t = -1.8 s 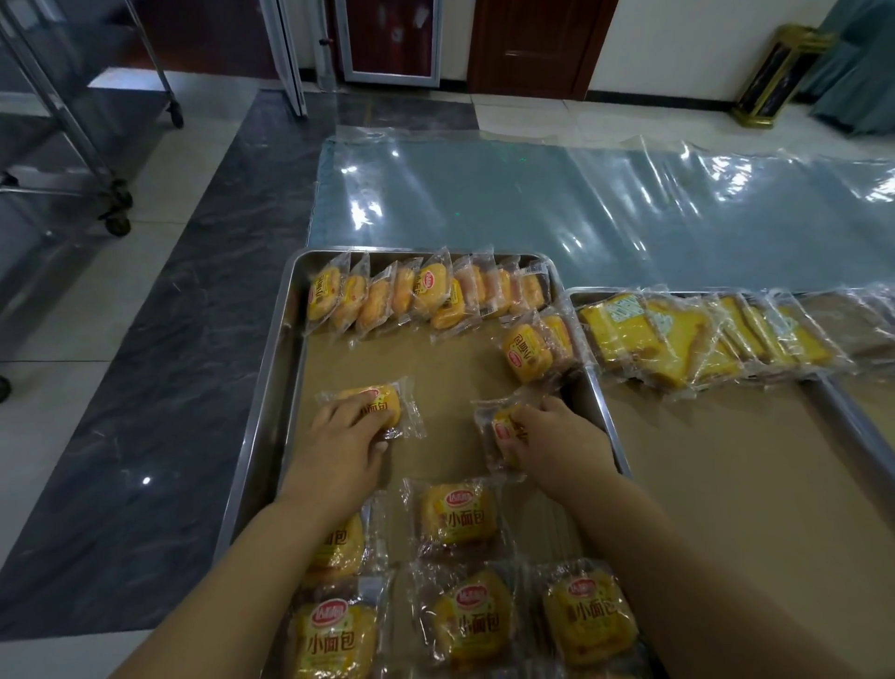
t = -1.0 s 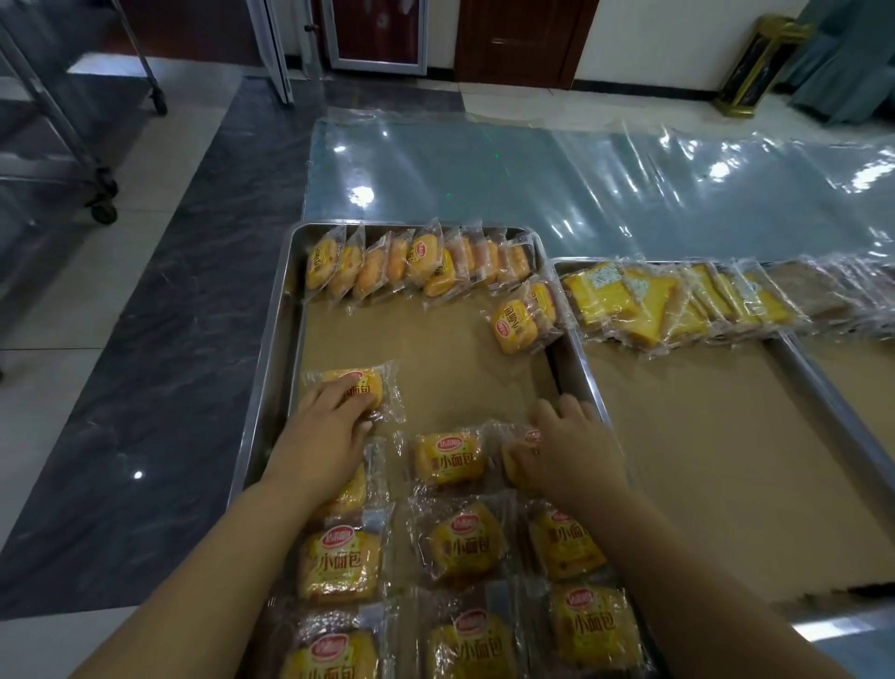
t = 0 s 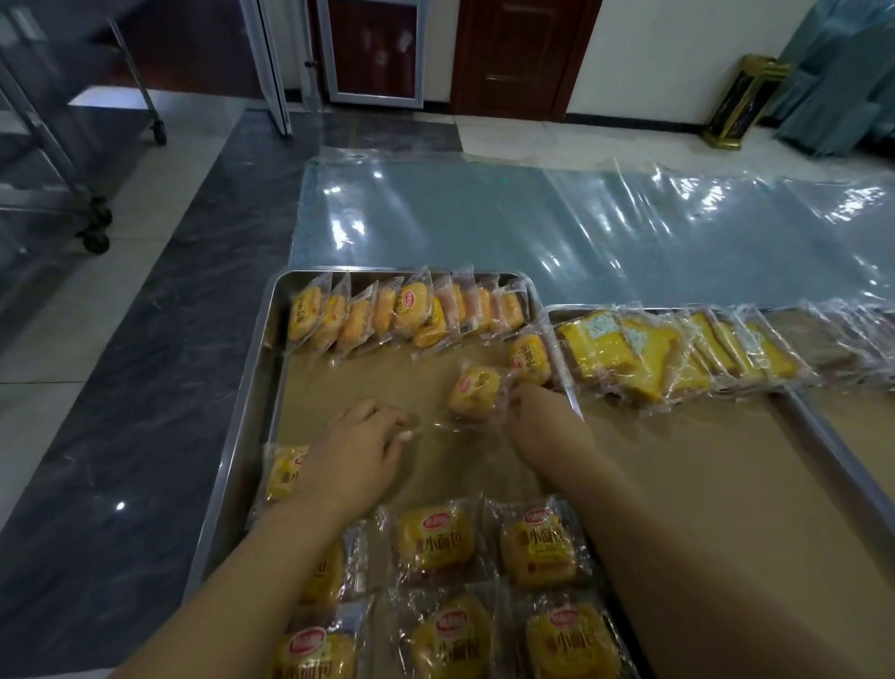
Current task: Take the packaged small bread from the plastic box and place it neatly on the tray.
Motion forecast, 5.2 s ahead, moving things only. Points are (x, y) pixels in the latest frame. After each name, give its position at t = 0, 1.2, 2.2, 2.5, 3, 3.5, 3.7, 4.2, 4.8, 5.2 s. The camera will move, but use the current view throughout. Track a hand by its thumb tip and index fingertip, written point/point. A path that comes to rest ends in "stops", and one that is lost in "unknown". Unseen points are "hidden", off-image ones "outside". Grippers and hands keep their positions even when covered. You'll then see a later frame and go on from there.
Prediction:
small yellow bun packet: (475, 391) (426, 439) (426, 470) stops
small yellow bun packet: (530, 358) (494, 414) (515, 453) stops
small yellow bun packet: (305, 311) (305, 311) (305, 311) (305, 311) (299, 293) (292, 320) (302, 345) (310, 396) (309, 390) (307, 361)
small yellow bun packet: (330, 319) (330, 319) (330, 319) (330, 319) (334, 306) (347, 310) (363, 332) (402, 407) (406, 400) (410, 401)
left hand: (405, 430)/(409, 414) (436, 454)/(434, 428) (385, 430)/(379, 411) (315, 364)/(320, 344) (322, 324)/(322, 305) (273, 361)/(278, 354) (286, 383)/(290, 378) (283, 425)/(296, 425) (340, 416)/(340, 382) (377, 362)/(362, 323)
right hand: (505, 410)/(503, 404) (490, 431)/(485, 399) (484, 397)/(481, 377) (403, 337)/(401, 325) (333, 321)/(324, 312) (364, 311)/(364, 309) (390, 324)/(397, 334) (381, 423)/(386, 414) (398, 417)/(394, 379) (410, 370)/(413, 344)

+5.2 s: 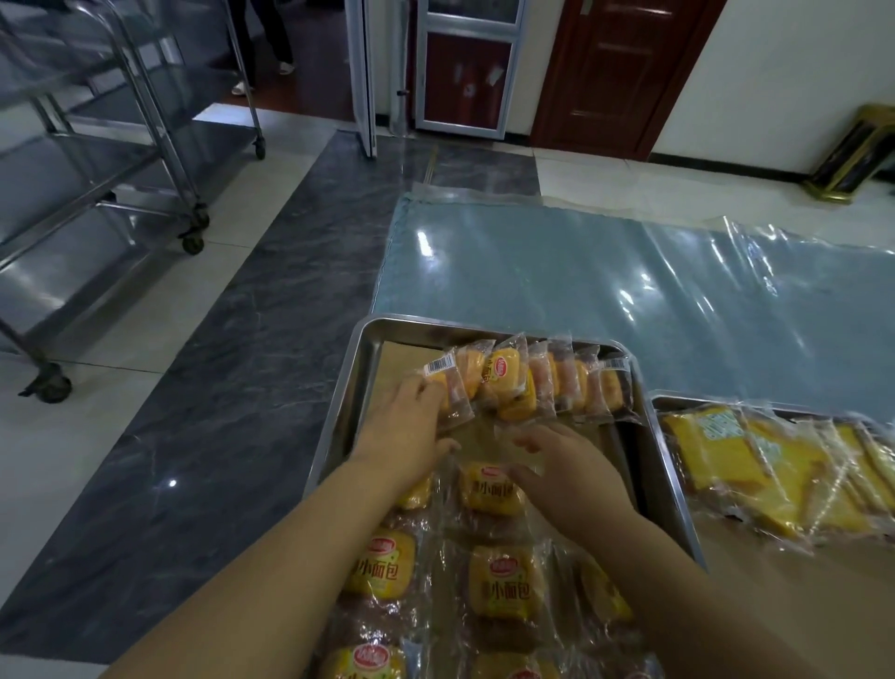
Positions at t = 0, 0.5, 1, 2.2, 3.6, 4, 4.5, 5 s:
small yellow bun packet: (445, 388) (439, 372) (520, 425) (580, 510) stops
small yellow bun packet: (471, 370) (471, 370) (471, 370) (450, 363) (439, 371) (437, 378) (435, 387) (439, 393)
left hand: (460, 439)/(449, 391) (417, 370)/(423, 358) (488, 421)/(484, 393) (439, 393)/(433, 366) (429, 340)/(437, 341) (454, 396)/(450, 352) (418, 422)/(442, 398) (448, 424)/(445, 387)
right hand: (500, 459)/(504, 426) (519, 441)/(518, 433) (553, 427)/(551, 406) (515, 378)/(522, 374) (537, 369)/(530, 368) (547, 369)/(541, 365) (552, 361)/(541, 352) (553, 360)/(546, 353)

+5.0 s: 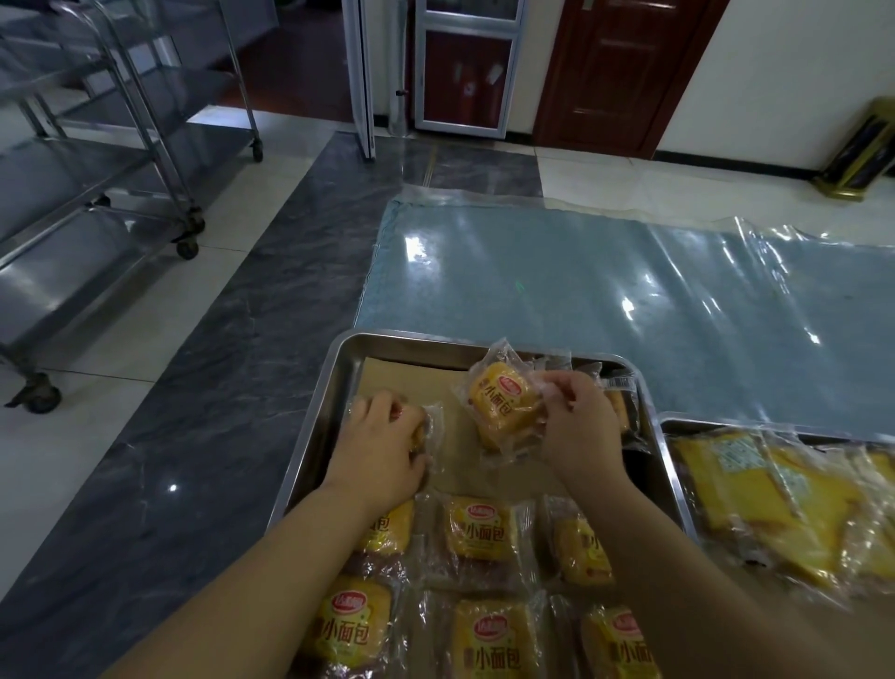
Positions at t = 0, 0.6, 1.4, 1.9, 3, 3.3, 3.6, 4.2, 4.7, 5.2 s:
small yellow bun packet: (411, 431) (405, 445) (377, 448) stops
small yellow bun packet: (505, 398) (426, 384) (394, 393) stops
small yellow bun packet: hidden hidden (491, 420) (460, 452) (484, 455) (482, 458) (483, 459) (504, 459) (523, 459) (523, 459)
small yellow bun packet: (533, 399) (533, 399) (533, 399) (533, 399) (507, 407) (499, 406) (480, 392) stops
small yellow bun packet: (575, 402) (575, 402) (575, 402) (575, 402) (575, 402) (575, 402) (575, 402) (584, 410) (576, 440) (604, 455)
small yellow bun packet: (620, 410) (620, 410) (620, 410) (620, 410) (620, 410) (620, 410) (620, 410) (620, 410) (609, 410) (635, 395)
left hand: (432, 454)/(429, 412) (410, 419)/(408, 369) (419, 440)/(408, 378) (435, 436)/(437, 414) (455, 462)/(472, 441) (458, 465)/(465, 440) (450, 465)/(459, 442) (568, 418)/(582, 370) (582, 439)/(584, 396) (561, 469)/(578, 443)
right hand: (547, 383)/(540, 374) (456, 381)/(468, 339) (509, 431)/(518, 382) (477, 446)/(481, 448) (537, 440)/(541, 437) (526, 437)/(523, 424) (509, 447)/(486, 418) (623, 428)/(643, 419) (643, 418)/(632, 414) (674, 402)/(665, 399)

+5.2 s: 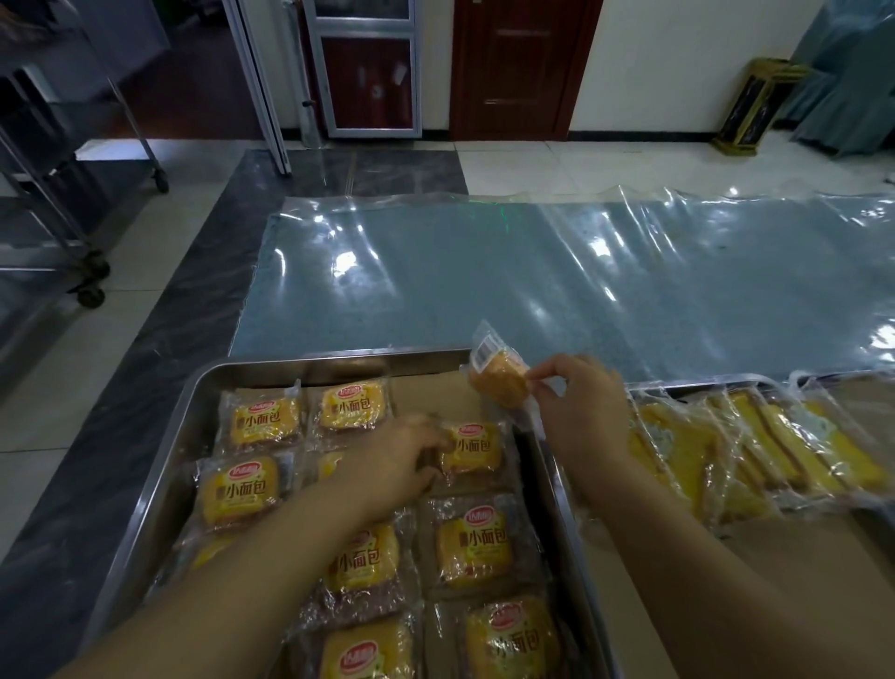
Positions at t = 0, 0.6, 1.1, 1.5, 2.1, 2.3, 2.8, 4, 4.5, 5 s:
small yellow bun packet: (366, 655) (366, 655) (366, 655) (366, 655) (366, 655) (366, 655) (366, 655) (366, 655) (381, 659) (361, 677)
small yellow bun packet: (510, 636) (510, 636) (510, 636) (510, 636) (510, 636) (510, 636) (510, 636) (510, 636) (498, 641) (493, 665)
small yellow bun packet: (474, 543) (474, 543) (474, 543) (474, 543) (474, 543) (474, 543) (474, 543) (470, 555) (476, 561) (476, 561)
small yellow bun packet: (336, 468) (336, 468) (336, 468) (336, 468) (336, 468) (336, 468) (336, 468) (358, 478) stops
small yellow bun packet: (351, 405) (351, 405) (351, 405) (351, 405) (351, 405) (351, 405) (370, 409) stops
small yellow bun packet: (471, 447) (460, 455) (460, 455) (460, 455) (460, 455) (460, 455) hidden (470, 466) stops
small yellow bun packet: (501, 379) (454, 413) (454, 405) (444, 395) (440, 399) (455, 398) (452, 406) (459, 404) stops
left hand: (441, 467)/(458, 438) (392, 445)/(396, 436) (380, 452)/(375, 409) (424, 395)/(428, 407) (386, 399)/(383, 358) (371, 433)/(366, 396) (385, 454)/(383, 409) (393, 538)/(390, 480) outside/(392, 615) outside
right hand: (538, 380)/(529, 378) (484, 438)/(473, 428) (452, 430)/(447, 402) (454, 411)/(447, 401) (455, 367)/(464, 374) (477, 405)/(495, 413) (439, 447)/(430, 405) (448, 523)/(448, 472) (504, 671)/(498, 617) outside

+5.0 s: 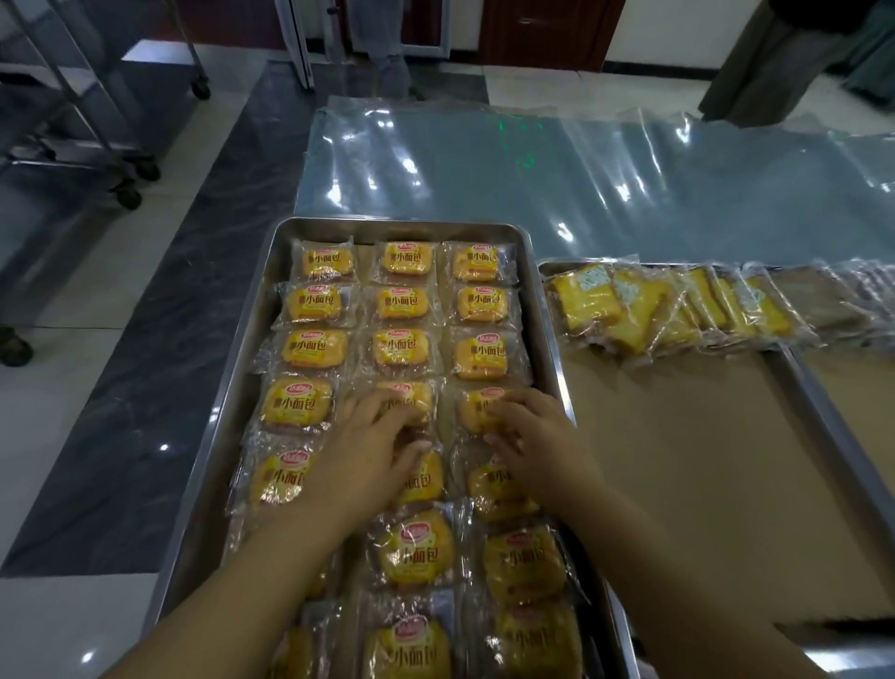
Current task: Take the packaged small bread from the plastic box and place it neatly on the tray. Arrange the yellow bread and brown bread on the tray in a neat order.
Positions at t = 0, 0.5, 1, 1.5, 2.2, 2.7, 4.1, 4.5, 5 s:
wrapped yellow bread slice: (586, 298) (586, 298) (586, 298) (586, 298) (586, 298) (586, 298) (627, 464) (624, 495) (597, 543)
wrapped yellow bread slice: (635, 309) (635, 309) (635, 309) (635, 309) (635, 309) (635, 309) (762, 374) (736, 491) (739, 541)
left hand: (426, 440)/(421, 403) (433, 518)/(419, 453) (436, 577)/(425, 515) (437, 649)/(431, 544) (536, 546)/(531, 505) (637, 410)/(623, 410) (655, 453)/(623, 421) (687, 525)/(674, 474) (712, 605)/(684, 552)
right hand: (488, 437)/(486, 409) (489, 529)/(483, 471) (518, 579)/(511, 534) (505, 645)/(485, 575) (679, 542)/(673, 511) (723, 388)/(714, 376) (848, 398)/(834, 382) (790, 507)/(759, 463) (822, 587)/(790, 537)

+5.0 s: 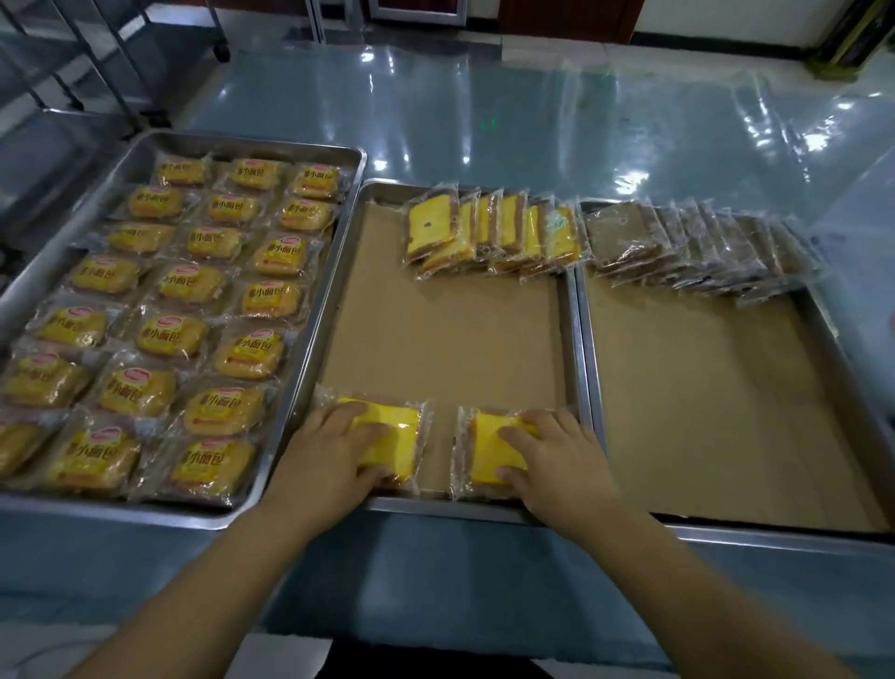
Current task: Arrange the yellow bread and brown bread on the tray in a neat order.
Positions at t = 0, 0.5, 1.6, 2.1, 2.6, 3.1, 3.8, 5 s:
wrapped yellow bread slice: (378, 438) (379, 463) stops
wrapped yellow bread slice: (503, 449) (523, 471) stops
wrapped yellow bread slice: (429, 224) (429, 224) (403, 286) (399, 332) (394, 359) stops
wrapped yellow bread slice: (454, 241) (454, 241) (470, 256) (510, 358) (505, 371) (510, 377) stops
wrapped yellow bread slice: (484, 220) (484, 220) (484, 220) (484, 220) (484, 220) (484, 220) (426, 237) (388, 268)
wrapped yellow bread slice: (509, 221) (509, 221) (509, 221) (509, 221) (509, 221) (509, 221) (490, 226) (503, 292)
left hand: (388, 465)/(387, 424) (403, 359)/(399, 342) (420, 321)/(416, 297) (412, 352)/(413, 328) (402, 372)/(405, 366) (450, 274)/(454, 248) (450, 279)/(446, 261) (446, 270)/(444, 262)
right hand: (494, 464)/(495, 426) (486, 343)/(493, 330) (512, 254)/(499, 244) (542, 319)/(549, 302) (501, 376)/(505, 371) (513, 232)/(529, 221) (522, 241)/(517, 231) (547, 272)/(546, 282)

